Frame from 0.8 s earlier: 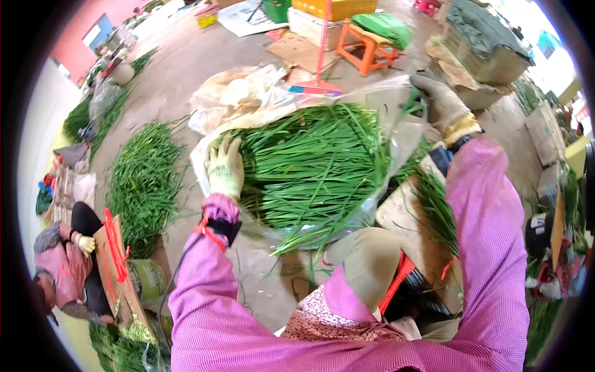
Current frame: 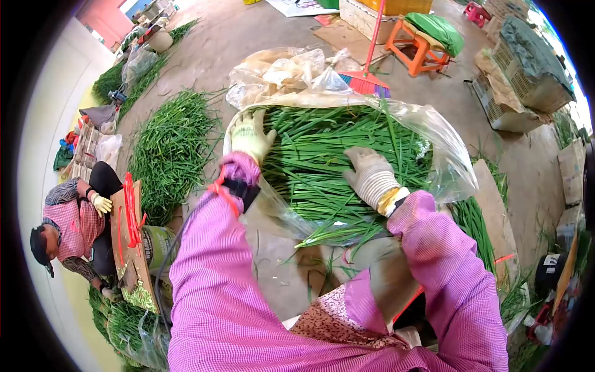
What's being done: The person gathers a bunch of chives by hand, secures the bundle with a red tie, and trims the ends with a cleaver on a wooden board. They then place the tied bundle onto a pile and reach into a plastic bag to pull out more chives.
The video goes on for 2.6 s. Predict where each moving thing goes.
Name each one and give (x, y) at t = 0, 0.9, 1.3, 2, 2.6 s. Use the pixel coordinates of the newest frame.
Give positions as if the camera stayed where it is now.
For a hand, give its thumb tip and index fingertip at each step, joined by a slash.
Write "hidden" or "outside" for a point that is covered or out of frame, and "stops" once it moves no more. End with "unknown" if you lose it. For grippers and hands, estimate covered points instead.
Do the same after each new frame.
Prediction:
bunch of green chives: hidden (319, 170) (335, 196) (310, 200) (328, 186)
left hand: (272, 129)/(260, 108) (293, 199)/(293, 195) (277, 189)/(293, 190) (298, 219)/(291, 212) (324, 206)/(309, 171)
right hand: (347, 170)/(352, 155) (324, 177)/(323, 162) (340, 204)/(343, 178) (272, 211)/(280, 181) (309, 194)/(316, 153)

